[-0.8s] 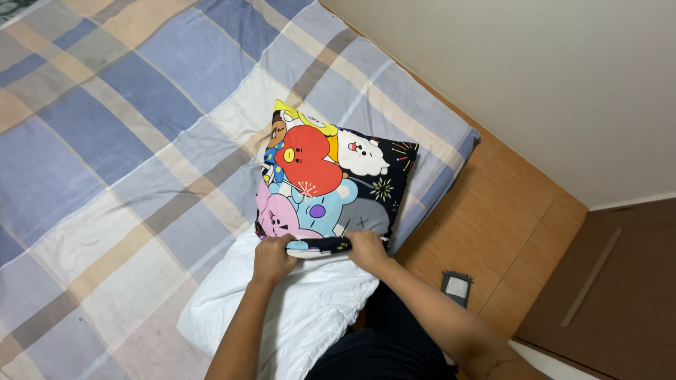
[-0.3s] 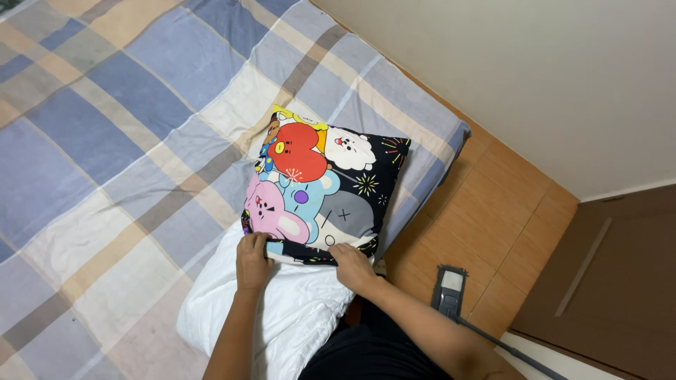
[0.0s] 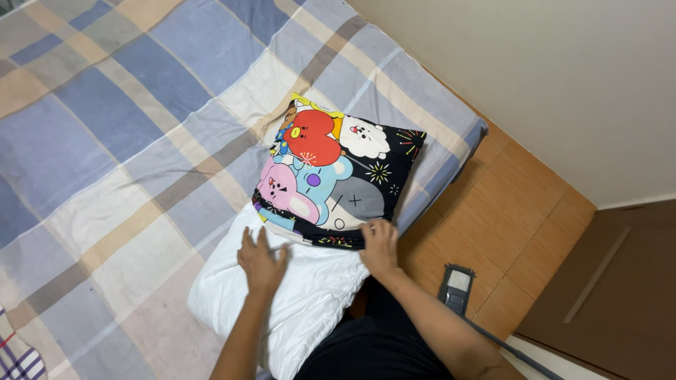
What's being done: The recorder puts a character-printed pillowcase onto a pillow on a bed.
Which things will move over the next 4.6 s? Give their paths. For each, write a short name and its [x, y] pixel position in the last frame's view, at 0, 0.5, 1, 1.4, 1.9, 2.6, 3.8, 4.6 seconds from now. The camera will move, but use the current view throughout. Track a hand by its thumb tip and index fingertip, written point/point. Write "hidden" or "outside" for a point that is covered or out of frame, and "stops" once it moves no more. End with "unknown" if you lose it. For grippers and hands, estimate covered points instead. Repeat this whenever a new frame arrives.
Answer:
black cartoon-print pillowcase: [336, 177] [332, 180] [400, 210] [393, 215] [372, 218] [346, 201] [381, 246] [349, 253]
white pillow: [283, 296] [273, 277] [232, 276] [227, 268] [219, 264] [223, 253] [181, 322] [132, 312]
left hand: [282, 245]/[259, 226] [332, 265]/[332, 252] [226, 231]/[230, 221] [292, 238]/[287, 227] [325, 252]/[328, 246] [317, 264]/[318, 263] [251, 256]/[272, 247] [182, 271]/[191, 275]
right hand: [363, 250]/[359, 229] [382, 226]/[381, 214] [313, 202]/[315, 193] [337, 215]/[330, 197] [332, 225]/[327, 204] [336, 252]/[322, 224] [354, 236]/[339, 227] [340, 219]/[338, 210]

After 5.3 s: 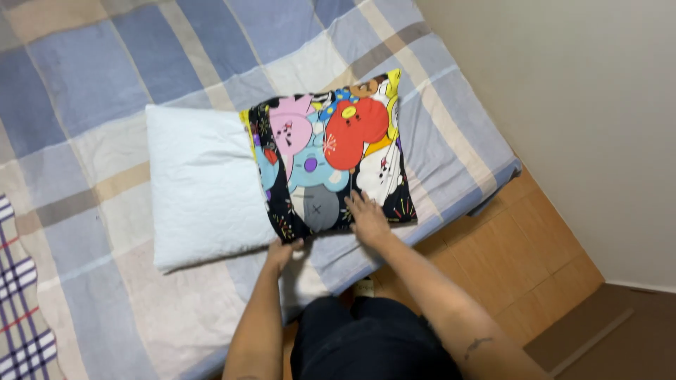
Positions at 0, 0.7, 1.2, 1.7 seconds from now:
black cartoon-print pillowcase: [330, 156] [331, 145] [350, 193] [355, 190]
white pillow: [213, 185] [192, 178] [145, 262] [167, 208]
left hand: [302, 242]/[295, 236] [259, 181]/[271, 193] [191, 190]/[211, 191] [222, 194]/[225, 188]
right hand: [353, 225]/[346, 196] [313, 191]/[314, 151] [349, 138]/[344, 136] [362, 142]/[370, 138]

